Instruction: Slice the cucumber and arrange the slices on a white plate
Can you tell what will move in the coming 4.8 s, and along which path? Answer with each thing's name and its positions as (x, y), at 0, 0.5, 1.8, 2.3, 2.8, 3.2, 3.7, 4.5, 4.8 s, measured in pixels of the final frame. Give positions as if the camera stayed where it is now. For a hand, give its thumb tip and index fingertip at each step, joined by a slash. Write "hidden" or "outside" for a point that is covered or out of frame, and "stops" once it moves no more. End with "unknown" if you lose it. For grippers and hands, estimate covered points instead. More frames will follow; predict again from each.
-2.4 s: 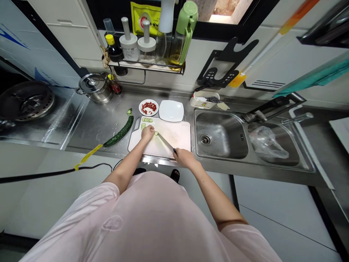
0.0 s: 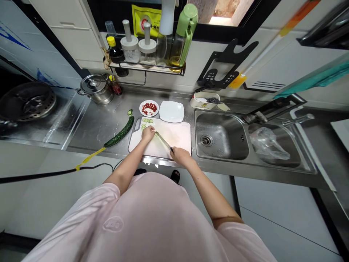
black-handled kitchen knife: (166, 143) (168, 146) (182, 142) (183, 141) (184, 141) (183, 140) (183, 141) (175, 140) (169, 145)
cucumber slice: (156, 134) (157, 133) (153, 133) (144, 130) hidden hidden hidden (142, 132) (142, 132)
cucumber slice: (151, 121) (151, 121) (151, 121) (151, 121) (151, 121) (151, 121) (151, 121) (158, 132) (158, 133)
left hand: (154, 132)/(154, 130) (154, 132)/(154, 130) (154, 133)/(152, 133) (142, 131)/(142, 130) (145, 127)/(146, 125) (151, 123)/(150, 120) (150, 122)/(151, 121) (156, 131)/(158, 131) (155, 130)/(157, 129)
right hand: (172, 152)/(173, 153) (175, 155)/(176, 156) (182, 149)/(184, 153) (183, 149)/(184, 152) (183, 148)/(185, 152) (183, 149)/(185, 152) (183, 149)/(185, 152) (178, 150)/(180, 153) (173, 154)/(176, 156)

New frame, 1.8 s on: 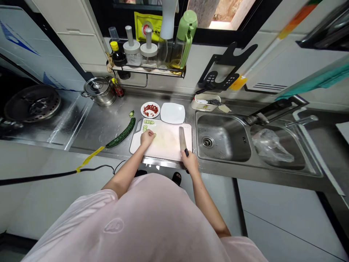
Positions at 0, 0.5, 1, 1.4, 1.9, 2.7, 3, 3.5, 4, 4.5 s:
black-handled kitchen knife: (183, 143) (184, 142) (184, 142) (184, 142) (184, 142) (176, 142) (170, 146) stops
cucumber slice: (154, 135) (145, 132) hidden hidden hidden (144, 133) stops
cucumber slice: (153, 122) (153, 122) (153, 122) (153, 122) (152, 123) (159, 133) stops
left hand: (155, 135)/(153, 135) (143, 132)/(143, 131) (147, 129)/(147, 127) (152, 124)/(151, 121) (151, 124)/(152, 122) (157, 133)/(159, 132) stops
right hand: (183, 151)/(185, 154) (184, 150)/(185, 154) (184, 150)/(186, 153) (184, 150)/(186, 153) (184, 150)/(186, 153) (179, 152)/(181, 155) (173, 156)/(176, 158) stops

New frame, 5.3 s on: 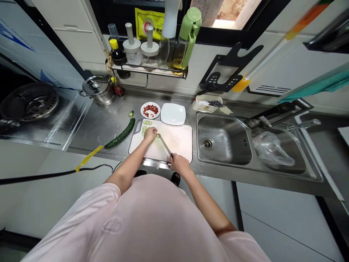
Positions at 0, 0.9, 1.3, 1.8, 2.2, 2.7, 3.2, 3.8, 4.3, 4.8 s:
black-handled kitchen knife: (166, 147) (166, 147) (166, 146) (168, 149) (166, 146) (168, 148) (170, 151) (177, 147) stops
cucumber slice: (159, 135) (159, 136) (158, 135) (159, 135) (158, 135) (158, 136) (159, 135) (159, 135) (152, 136) (144, 135)
left hand: (156, 133)/(157, 131) (156, 133)/(157, 131) (156, 133)/(157, 131) (156, 133)/(157, 131) (157, 133)/(157, 131) (156, 133)/(157, 131) (159, 135)/(159, 132) (158, 136)/(158, 135) (152, 137)/(153, 135) (142, 136)/(143, 134)
right hand: (171, 157)/(173, 158) (171, 156)/(173, 158) (171, 156)/(173, 158) (173, 159)/(175, 161) (171, 156)/(173, 158) (172, 159)/(175, 161) (173, 161)/(177, 164) (178, 158)/(181, 161) stops

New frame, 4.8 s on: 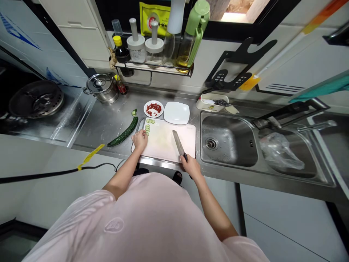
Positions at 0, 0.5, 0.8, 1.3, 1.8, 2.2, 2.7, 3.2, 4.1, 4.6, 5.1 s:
black-handled kitchen knife: (179, 146) (179, 146) (179, 146) (179, 146) (179, 145) (174, 147) (172, 149) (172, 149) (170, 147) stops
cucumber slice: (153, 122) (153, 122) (153, 122) (153, 121) (160, 130) (162, 135) stops
left hand: (145, 135)/(146, 133) (149, 129)/(149, 127) (153, 124)/(153, 120) (152, 123)/(153, 121) (157, 130)/(158, 128) (159, 135)/(160, 132) stops

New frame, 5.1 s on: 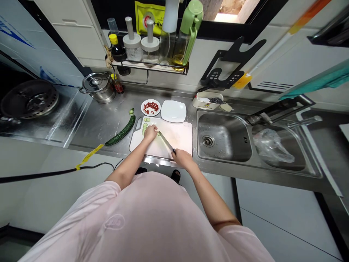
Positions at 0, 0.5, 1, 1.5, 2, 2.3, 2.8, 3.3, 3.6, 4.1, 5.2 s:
black-handled kitchen knife: (167, 143) (168, 144) (167, 144) (169, 147) (167, 144) (168, 145) (170, 147) (181, 142) stops
cucumber slice: (159, 133) (159, 134) (159, 133) (159, 134) (159, 134) (159, 134) (160, 133) (161, 134) (158, 134) (144, 134) (144, 135)
left hand: (156, 132)/(157, 129) (156, 132)/(157, 129) (156, 131)/(157, 129) (155, 131)/(157, 130) (156, 131)/(157, 130) (156, 131)/(157, 129) (158, 134)/(159, 132) (159, 133)/(159, 133) (157, 134)/(158, 133) (143, 135)/(144, 133) (143, 134)/(143, 134)
right hand: (173, 153)/(175, 155) (173, 153)/(175, 155) (172, 153)/(175, 155) (175, 157)/(177, 160) (172, 153)/(174, 156) (172, 154)/(175, 156) (175, 158)/(177, 160) (180, 153)/(183, 156) stops

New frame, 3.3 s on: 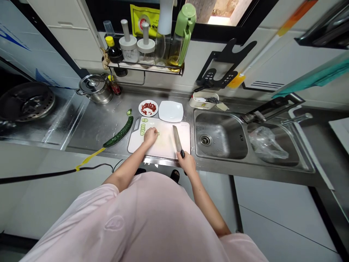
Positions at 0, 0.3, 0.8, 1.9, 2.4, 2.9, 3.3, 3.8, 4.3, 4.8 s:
black-handled kitchen knife: (178, 142) (180, 142) (180, 142) (180, 141) (180, 141) (179, 142) (179, 141) (170, 144) (166, 146) (165, 145)
cucumber slice: (159, 134) (156, 134) (142, 134) (142, 136) hidden hidden hidden hidden hidden hidden
cucumber slice: (146, 120) (146, 120) (146, 120) (146, 120) (146, 120) (146, 120) (154, 126) (157, 131) stops
left hand: (157, 134)/(157, 133) (155, 134)/(156, 133) (141, 135)/(142, 133) (141, 135)/(141, 134) (145, 124)/(144, 120) (145, 122)/(145, 120) (153, 126)/(153, 124) (155, 132)/(155, 129) stops
right hand: (178, 153)/(181, 156) (180, 152)/(183, 155) (180, 152)/(183, 155) (180, 152)/(183, 155) (180, 152)/(183, 155) (180, 152)/(183, 155) (180, 151)/(183, 155) (173, 154)/(176, 157) (169, 155)/(173, 158) (170, 155)/(173, 157)

